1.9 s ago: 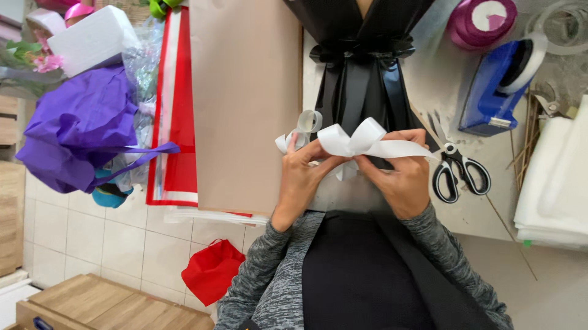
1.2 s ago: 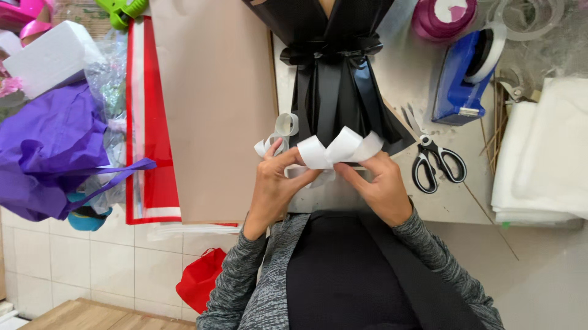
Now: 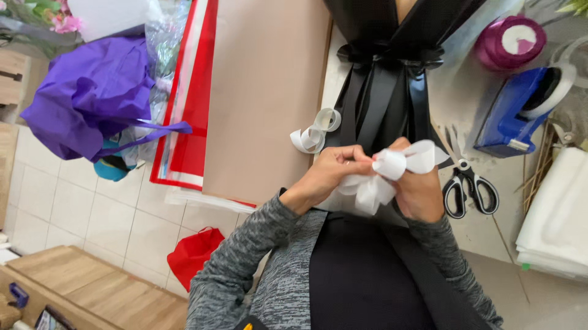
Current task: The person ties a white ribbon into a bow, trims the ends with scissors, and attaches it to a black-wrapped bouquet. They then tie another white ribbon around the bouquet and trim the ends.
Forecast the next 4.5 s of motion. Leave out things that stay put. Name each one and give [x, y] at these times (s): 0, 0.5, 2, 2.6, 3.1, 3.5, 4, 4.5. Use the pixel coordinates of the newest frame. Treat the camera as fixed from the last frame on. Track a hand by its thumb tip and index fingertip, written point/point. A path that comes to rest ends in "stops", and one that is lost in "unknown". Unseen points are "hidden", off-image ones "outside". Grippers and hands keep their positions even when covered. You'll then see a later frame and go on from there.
white ribbon bow: [386, 171] [281, 128] [237, 150] [271, 132] [308, 179] [295, 130] [233, 109] [215, 69]
long white ribbon strip: [314, 132] [314, 132] [294, 131] [282, 92] [270, 138] [345, 63] [287, 77] [329, 47]
left hand: [373, 169]/[371, 168] [285, 143]/[281, 147] [241, 159]/[241, 162] [278, 123]/[260, 128] [341, 171]/[328, 138] [289, 164]/[280, 148] [221, 92]/[219, 90] [205, 35]/[195, 25]
right hand: [378, 163]/[386, 163] [388, 130]/[380, 126] [298, 150]/[307, 144] [293, 145]/[291, 111] [268, 150]/[226, 146] [307, 86]/[297, 71] [336, 117]/[333, 112] [358, 98]/[359, 88]

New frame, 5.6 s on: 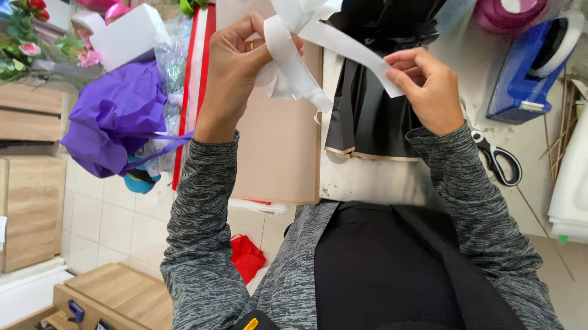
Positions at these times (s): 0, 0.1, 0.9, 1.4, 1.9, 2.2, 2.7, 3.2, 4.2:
white ribbon bow: [289, 37] [294, 31] [273, 24] [240, 26] [82, 52] [120, 88] [280, 114] [267, 74] [313, 56]
long white ribbon strip: [345, 46] [344, 54] [346, 46] [346, 41] [276, 68] [341, 91] [302, 78] [341, 65] [275, 82]
left hand: [291, 40]/[267, 55] [291, 33]/[269, 47] [279, 12]/[267, 25] [243, 12]/[230, 27] [91, 75]/[93, 59] [124, 104]/[130, 109] [275, 121]/[283, 117] [264, 81]/[268, 77] [295, 59]/[300, 58]
right hand: [390, 76]/[387, 67] [390, 81]/[388, 71] [403, 91]/[399, 85] [444, 89]/[441, 84] [472, 78]/[465, 75] [465, 49]/[472, 44] [340, 61]/[326, 31] [395, 50]/[399, 28] [410, 56]/[397, 70]

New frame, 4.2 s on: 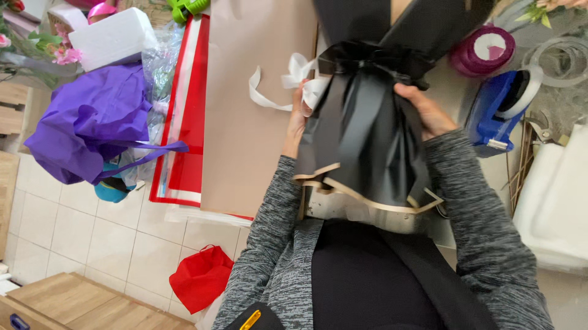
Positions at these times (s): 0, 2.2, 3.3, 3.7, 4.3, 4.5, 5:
white ribbon bow: [304, 79] [306, 76] [278, 89] [279, 95] [307, 97] [365, 101] [452, 126]
long white ribbon strip: [266, 101] [280, 95] [317, 100] [311, 99] [323, 103] [316, 106] [349, 109]
black-wrapped bouquet: [372, 66] [357, 65] [357, 96] stops
left hand: [287, 80]/[292, 79] [282, 164]/[271, 167] [275, 96]/[276, 93] [279, 104]/[281, 102] [310, 107]/[308, 111] [367, 119]/[360, 114] [435, 152]/[429, 143]
right hand: [396, 90]/[382, 101] [376, 99]/[384, 104] [414, 99]/[429, 96] [369, 109]/[373, 100] [370, 114]/[370, 95] [366, 121]/[377, 99] [369, 112]/[383, 110]

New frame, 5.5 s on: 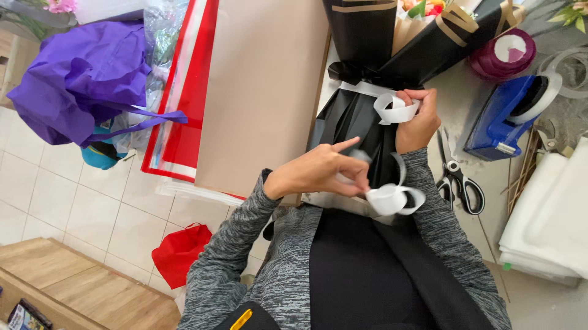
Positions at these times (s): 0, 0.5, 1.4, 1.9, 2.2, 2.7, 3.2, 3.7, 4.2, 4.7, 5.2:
white ribbon bow: [386, 194] [387, 154] [391, 153] [395, 151] [395, 153] [394, 150] [391, 151] [390, 149] [389, 146] [365, 126] [368, 131]
long white ribbon strip: [386, 99] [390, 98] [421, 94] [346, 88] [350, 90] [349, 90] [345, 91] [346, 91] [352, 89] [363, 85] [361, 82]
black-and-white scissors: [456, 176] [456, 176] [456, 176] [456, 176] [460, 176] [469, 179] [416, 143] [408, 138] [410, 138] [409, 144] [410, 128]
left hand: [365, 195]/[366, 190] [369, 159]/[372, 152] [372, 143]/[373, 147] [375, 147]/[378, 148] [377, 146]/[378, 147] [377, 151]/[377, 145] [377, 152]/[379, 147] [379, 151]/[380, 145] [373, 152]/[372, 147] [354, 138]/[351, 131] [360, 142]/[361, 137]
right hand: [399, 93]/[410, 102] [404, 92]/[413, 103] [474, 93]/[463, 93] [468, 94]/[458, 90] [450, 197]/[474, 192] [472, 191]/[449, 190] [417, 138]/[414, 168] [416, 132]/[397, 162] [412, 136]/[404, 162] [395, 159]/[413, 159] [414, 139]/[409, 148]

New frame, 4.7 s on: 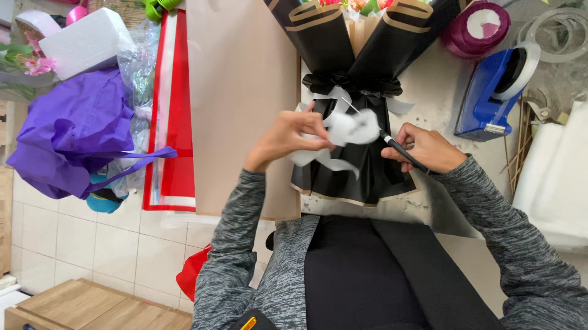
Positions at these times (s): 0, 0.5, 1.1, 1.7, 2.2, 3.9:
white ribbon bow: [340, 136] [345, 140] [338, 134] [336, 135] [336, 140] [241, 136]
long white ribbon strip: [331, 95] [329, 93] [323, 94] [320, 95] [317, 96] [279, 112]
black-and-white scissors: [391, 142] [391, 124] [381, 112] [381, 112] [377, 112] [398, 113]
left hand: [331, 149]/[327, 143] [339, 151]/[339, 147] [333, 146]/[327, 144] [332, 145]/[325, 144] [330, 151]/[323, 148] [239, 136]/[244, 139]
right hand: [381, 159]/[400, 155] [398, 135]/[396, 143] [398, 128]/[399, 133] [389, 129]/[404, 128] [393, 127]/[392, 132] [401, 142]/[427, 127]

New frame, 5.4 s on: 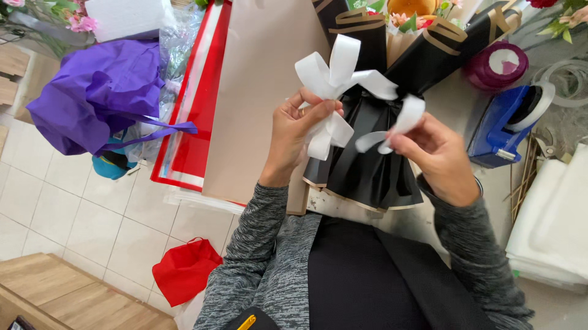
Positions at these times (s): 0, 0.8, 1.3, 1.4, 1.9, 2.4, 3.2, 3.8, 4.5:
white ribbon bow: [331, 96] [399, 117] [424, 186] [434, 190] [365, 131] [343, 133] [363, 129] [364, 134] [359, 131]
short white ribbon piece: [402, 121] [444, 143] [403, 152] [402, 158] [354, 140] [339, 149] [358, 140] [363, 142] [361, 137]
left hand: [334, 109]/[322, 110] [397, 133]/[381, 133] [413, 189]/[399, 176] [418, 199]/[402, 178] [357, 148]/[342, 144] [338, 146]/[326, 150] [361, 146]/[349, 150] [357, 146]/[350, 147] [350, 144]/[342, 147]
right hand: [395, 141]/[396, 134] [452, 172]/[460, 159] [410, 151]/[428, 134] [401, 146]/[409, 125] [375, 140]/[375, 126] [358, 153]/[356, 149] [361, 152]/[368, 154] [374, 140]/[382, 152] [378, 146]/[377, 131]

